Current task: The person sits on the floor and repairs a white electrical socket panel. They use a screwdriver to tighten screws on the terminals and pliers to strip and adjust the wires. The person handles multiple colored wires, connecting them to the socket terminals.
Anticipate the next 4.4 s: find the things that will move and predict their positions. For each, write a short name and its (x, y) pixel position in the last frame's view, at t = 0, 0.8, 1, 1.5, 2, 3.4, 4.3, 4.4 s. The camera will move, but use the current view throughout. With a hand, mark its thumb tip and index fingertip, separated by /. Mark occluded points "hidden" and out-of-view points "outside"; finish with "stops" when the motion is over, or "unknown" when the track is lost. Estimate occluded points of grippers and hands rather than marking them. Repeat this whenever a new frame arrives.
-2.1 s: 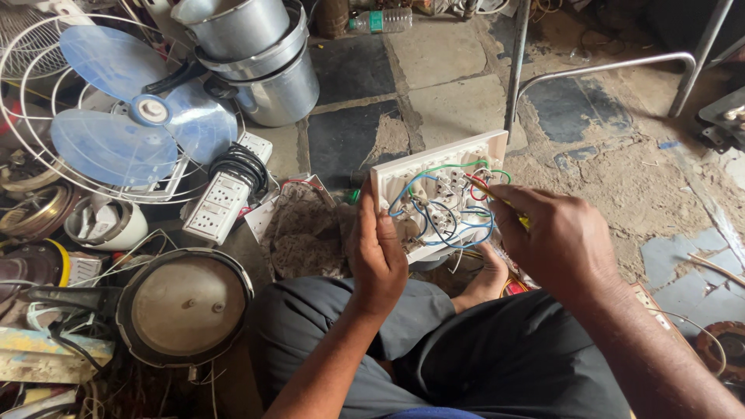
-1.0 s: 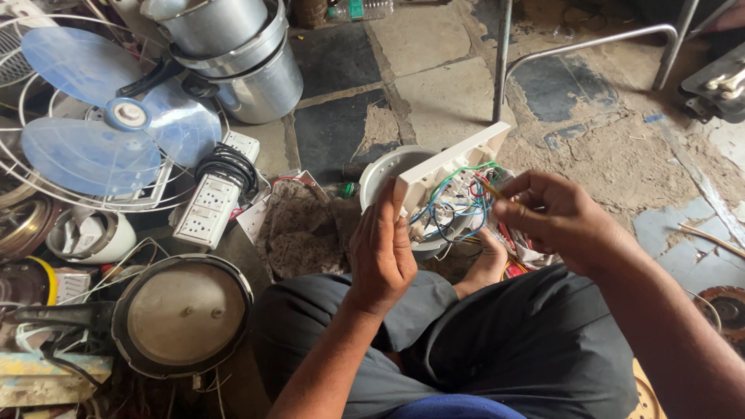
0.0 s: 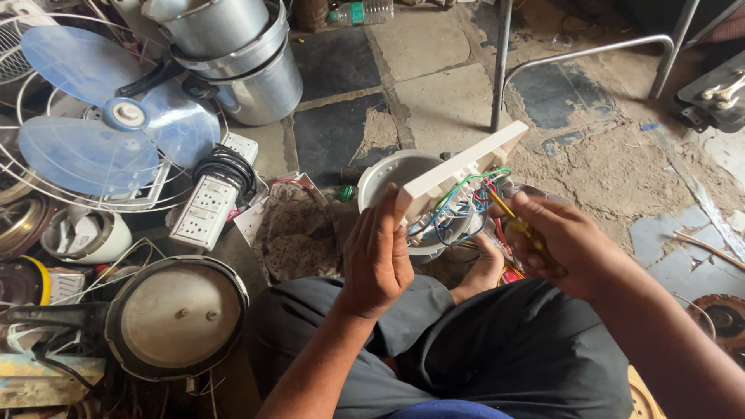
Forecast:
white socket panel with colored wires: (459, 186) (460, 198) (459, 192) (446, 206) (443, 211) (433, 188) (419, 196) (419, 196)
yellow-handled screwdriver: (524, 229) (504, 208) (513, 232) (520, 256) (526, 276) (503, 210) (521, 233) (531, 235)
left hand: (403, 224)/(393, 188) (410, 236)/(403, 202) (404, 231)/(398, 198) (363, 209)/(364, 189) (367, 216)/(367, 194) (379, 208)/(379, 217) (333, 207)/(334, 208) (359, 214)/(348, 210)
right hand: (519, 195)/(492, 217) (501, 214)/(498, 201) (500, 207)/(481, 220) (557, 202)/(522, 209) (543, 219)/(511, 238) (489, 211)/(482, 219) (529, 202)/(527, 204) (546, 202)/(544, 198)

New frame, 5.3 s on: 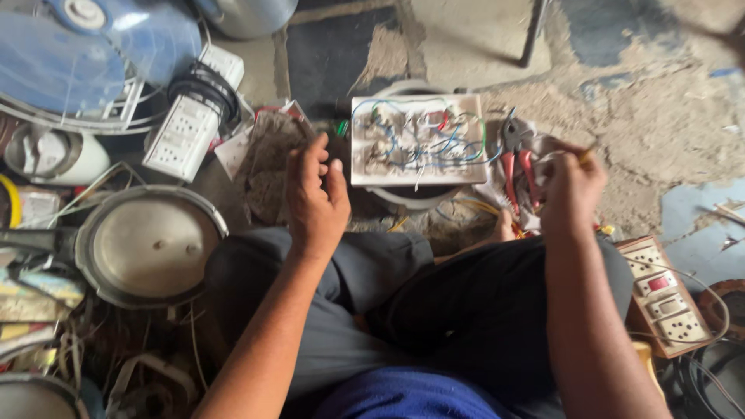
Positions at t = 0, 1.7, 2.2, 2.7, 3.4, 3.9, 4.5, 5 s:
yellow-handled screwdriver: (582, 157) hidden hidden hidden hidden hidden (421, 314) (421, 314)
short red wire: hidden hidden hidden hidden (267, 92) (259, 53) (395, 258) (429, 225)
left hand: (336, 166)/(326, 142) outside (290, 280)/(286, 274) (327, 289)/(325, 260) (245, 103)/(247, 101) (235, 62)/(234, 62) (384, 230)/(387, 235) (402, 189)/(409, 199)
right hand: (561, 155)/(554, 143) (353, 288)/(349, 280) (399, 292)/(396, 282) (421, 298)/(419, 287) (442, 254)/(446, 242) (399, 270)/(400, 259) (431, 286)/(440, 294) (499, 241)/(520, 207)

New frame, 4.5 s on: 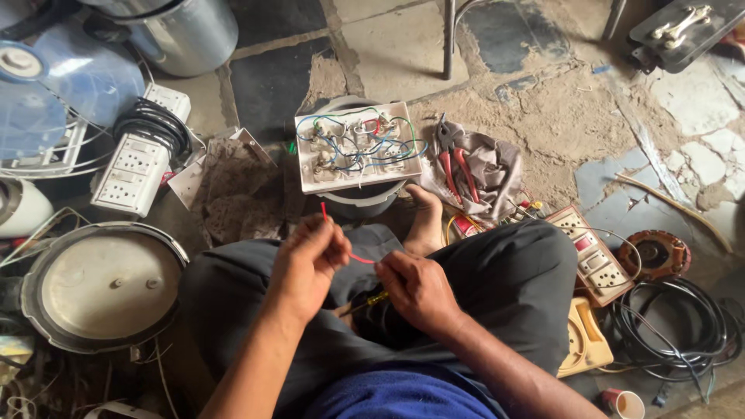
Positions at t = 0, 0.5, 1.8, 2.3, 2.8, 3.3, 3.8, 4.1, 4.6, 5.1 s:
red-handled pliers: (453, 157) (453, 157) (453, 157) (453, 157) (453, 157) (451, 139) (499, 133) (395, 199) (396, 199) (394, 254)
short red wire: (346, 250) (372, 217) (365, 228) (335, 221) (350, 228) (342, 215) (333, 171) (312, 149) (311, 161) (325, 200)
left hand: (329, 225)/(334, 229) (337, 183)/(345, 191) (348, 198)/(351, 201) (306, 187)/(312, 186) (335, 192)/(336, 192) (333, 201)/(337, 201) (348, 172)/(341, 168) (363, 172)/(359, 167) (361, 187)/(358, 182) (363, 243)/(359, 249)
right hand: (382, 269)/(391, 275) (426, 215)/(435, 182) (400, 217)/(399, 237) (418, 204)/(413, 193) (414, 224)/(406, 215) (443, 154)/(460, 146) (486, 157)/(481, 147) (407, 249)/(385, 210) (400, 245)/(394, 239) (412, 299)/(402, 288)

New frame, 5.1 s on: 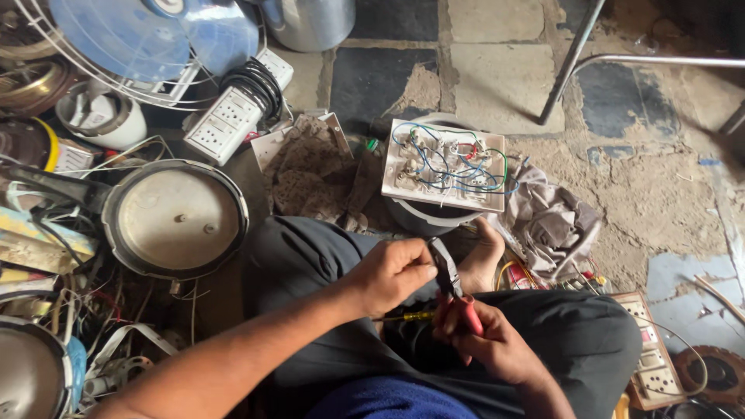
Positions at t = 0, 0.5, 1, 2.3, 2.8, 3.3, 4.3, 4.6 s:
red-handled pliers: (454, 293) (556, 237) hidden (537, 226) stops
short red wire: (413, 220) (411, 255) (415, 248) (410, 241) (391, 198) (420, 183) stops
left hand: (433, 272)/(426, 276) (420, 226)/(433, 227) (415, 222)/(417, 226) (405, 212)/(409, 213) (416, 224)/(423, 212) (419, 187)/(416, 181) (415, 186)/(414, 184) (411, 174)/(408, 171)
right hand: (457, 344)/(451, 330) (535, 243)/(536, 242) (510, 233)/(513, 208) (431, 249)/(438, 238) (442, 224)/(452, 227) (432, 208)/(431, 213) (447, 209)/(442, 218) (462, 209)/(462, 210)

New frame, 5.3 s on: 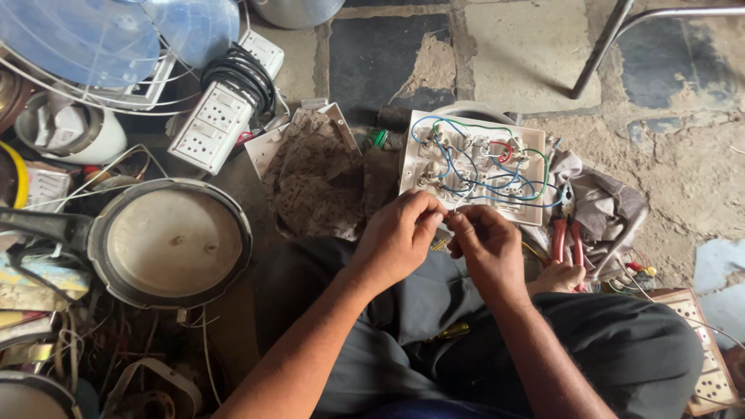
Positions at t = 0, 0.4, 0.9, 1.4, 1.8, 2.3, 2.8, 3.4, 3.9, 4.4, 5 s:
short red wire: (446, 214) (444, 213) (420, 242) (384, 207) (424, 224) (439, 224) (431, 199) (427, 209) (420, 200) (426, 199) (428, 200)
left hand: (439, 213)/(437, 208) (438, 211)/(436, 209) (427, 195)/(431, 199) (367, 164)/(372, 163) (408, 179)/(418, 178) (428, 188)/(436, 183) (444, 204)/(448, 193) (462, 224)/(466, 225) (457, 216)/(462, 221) stops
right hand: (456, 217)/(452, 219) (466, 230)/(464, 235) (471, 227)/(470, 232) (471, 232)/(472, 236) (460, 231)/(461, 236) (464, 230)/(463, 234) (468, 228)/(466, 234) (466, 234)/(472, 242) (471, 242)/(482, 231) (471, 234)/(474, 226) (468, 240)/(475, 220)

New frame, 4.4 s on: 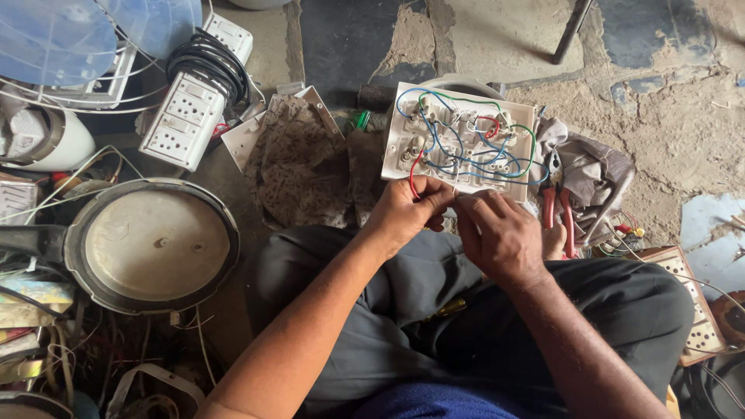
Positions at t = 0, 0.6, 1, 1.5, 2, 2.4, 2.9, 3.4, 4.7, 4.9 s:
short red wire: (413, 177) (416, 178) (418, 175) (414, 173) (418, 171) (413, 169) (404, 146) (417, 177) stops
left hand: (451, 191)/(453, 197) (452, 190)/(456, 195) (452, 189)/(454, 194) (452, 185)/(454, 190) (454, 183)/(457, 190) (450, 181)/(453, 186) (407, 147)/(405, 144) (410, 149)/(411, 142) (414, 164)/(413, 156) (414, 164)/(414, 159)
right hand: (462, 210)/(465, 202) (459, 217)/(465, 196) (467, 194)/(464, 205) (460, 202)/(468, 191) (473, 208)/(480, 193) (458, 198)/(458, 192) (457, 168)/(461, 159) (429, 126)/(429, 121) (427, 156)/(432, 152) (424, 151)/(429, 147)

